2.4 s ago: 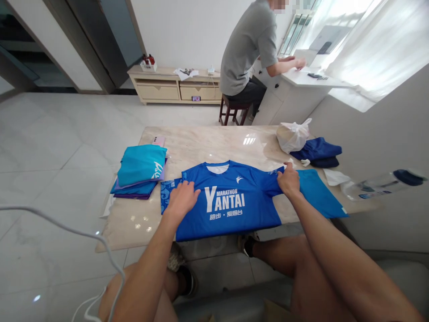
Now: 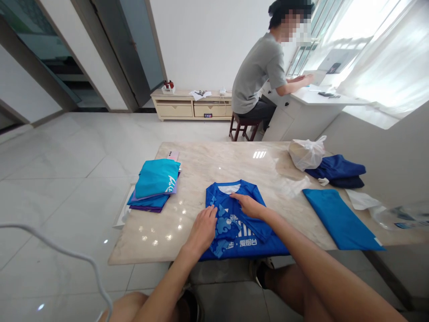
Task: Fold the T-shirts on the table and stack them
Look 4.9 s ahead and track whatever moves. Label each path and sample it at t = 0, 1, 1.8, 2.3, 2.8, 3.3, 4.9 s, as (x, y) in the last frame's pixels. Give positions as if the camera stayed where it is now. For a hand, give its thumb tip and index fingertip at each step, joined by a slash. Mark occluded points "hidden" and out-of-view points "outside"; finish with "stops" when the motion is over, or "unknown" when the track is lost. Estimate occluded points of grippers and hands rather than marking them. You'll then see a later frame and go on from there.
blue Yantai marathon T-shirt: (238, 222) (239, 219) (236, 219) (240, 224) (239, 225) (244, 239) (231, 183)
left hand: (214, 216)/(218, 207) (224, 209)/(221, 194) (216, 217)/(219, 209) (209, 211)/(207, 203) (212, 209)/(208, 206) (219, 224)/(213, 218) (220, 211)/(221, 200)
right hand: (241, 203)/(227, 194) (250, 220)/(248, 203) (253, 220)/(245, 205) (259, 205)/(259, 196) (255, 206)/(259, 204) (259, 208)/(257, 203) (252, 211)/(246, 197)

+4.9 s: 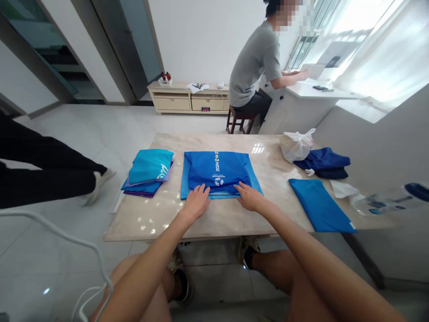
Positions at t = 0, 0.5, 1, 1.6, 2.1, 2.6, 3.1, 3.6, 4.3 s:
blue Yantai marathon T-shirt: (220, 174) (217, 176) (213, 183) (214, 182) (213, 181) (221, 189) stops
left hand: (208, 200)/(210, 190) (211, 206)/(211, 197) (213, 197)/(215, 197) (254, 214)/(241, 205) (239, 204)/(239, 203) (254, 205)/(253, 207) (243, 205)/(244, 199) (249, 208)/(251, 209) (259, 212)/(250, 203)
right hand: (239, 200)/(235, 188) (237, 207)/(231, 193) (235, 194)/(234, 192) (253, 187)/(253, 188) (256, 189)/(257, 192) (254, 181)/(257, 192) (250, 182)/(253, 188) (254, 183)/(256, 188) (253, 176)/(256, 183)

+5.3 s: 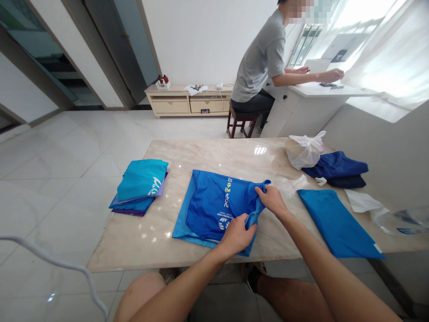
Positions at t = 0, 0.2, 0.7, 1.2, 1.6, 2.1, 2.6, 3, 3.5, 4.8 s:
blue Yantai marathon T-shirt: (218, 209) (218, 209) (218, 208) (217, 208) (216, 207) (209, 207) (205, 209) (202, 209) (205, 208) (202, 226)
left hand: (254, 225)/(252, 229) (254, 227)/(253, 229) (254, 223)/(251, 228) (250, 226)/(250, 230) (240, 221)/(239, 220) (218, 223)/(220, 223) (198, 213)/(201, 218) (182, 221)/(179, 215) (185, 220)/(189, 211) (196, 217)/(183, 224)
right hand: (256, 187)/(260, 196) (256, 187)/(260, 196) (255, 187)/(259, 196) (255, 188)/(259, 197) (250, 183)/(252, 191) (228, 176)/(228, 178) (210, 175)/(212, 174) (212, 183)/(211, 184) (221, 206)/(221, 206) (212, 219)/(220, 222)

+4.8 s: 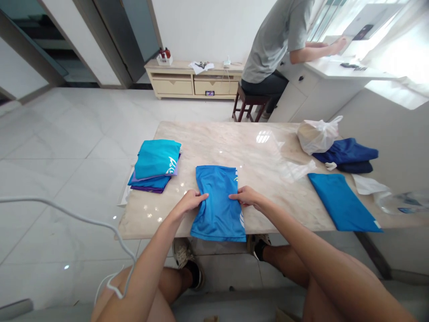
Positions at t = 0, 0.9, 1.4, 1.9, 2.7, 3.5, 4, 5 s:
blue Yantai marathon T-shirt: (219, 203) (228, 172) (225, 192) (219, 195) (147, 161) stops
plain turquoise T-shirt: (341, 202) (341, 202) (341, 202) (341, 202) (341, 202) (341, 202) (342, 196) (216, 163)
left hand: (213, 195)/(201, 200) (210, 175)/(205, 180) (191, 183)/(192, 182) (183, 171)/(185, 172) (63, 187)/(74, 191) (244, 191)/(241, 193) (281, 188)/(274, 190) (219, 160)/(217, 159)
right hand: (228, 197)/(236, 200) (250, 154)/(253, 156) (245, 173)/(247, 169) (228, 183)/(234, 185) (140, 182)/(148, 178) (264, 183)/(261, 174) (316, 194)/(327, 192) (227, 166)/(219, 167)

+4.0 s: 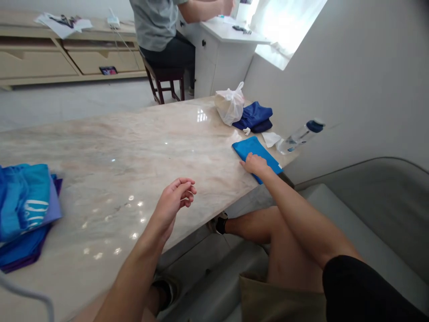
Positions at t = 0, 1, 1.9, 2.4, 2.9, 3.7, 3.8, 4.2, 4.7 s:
plain turquoise T-shirt: (258, 157) (53, 202) (68, 217) (100, 196) (115, 204) (124, 215) (130, 217) (131, 213) (132, 207)
left hand: (196, 183)/(194, 184) (78, 188)/(100, 178) (72, 194)/(90, 186) (106, 191)/(114, 184) (115, 190)/(128, 188) (120, 197)/(132, 199) (129, 200)/(136, 203) (129, 197)/(138, 200) (118, 193)/(127, 191)
right hand: (242, 162)/(249, 157) (97, 193)/(93, 196) unknown

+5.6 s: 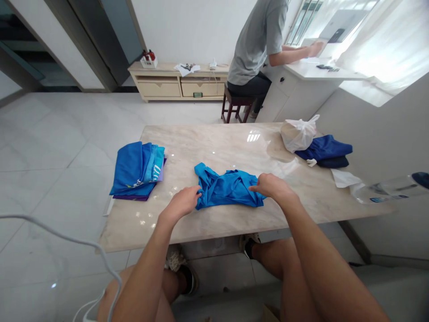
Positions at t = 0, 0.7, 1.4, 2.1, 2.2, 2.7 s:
plain turquoise T-shirt: (227, 188) (222, 192) (233, 209) (206, 170) (209, 169) (204, 192)
left hand: (198, 194)/(199, 197) (205, 206)/(212, 199) (212, 207)/(217, 205) (205, 193)/(208, 193) (209, 185)/(213, 185) (169, 172)/(176, 175)
right hand: (251, 189)/(257, 189) (236, 196)/(228, 182) (238, 193)/(232, 193) (236, 163)/(229, 163) (239, 157)/(234, 159) (222, 212)/(220, 191)

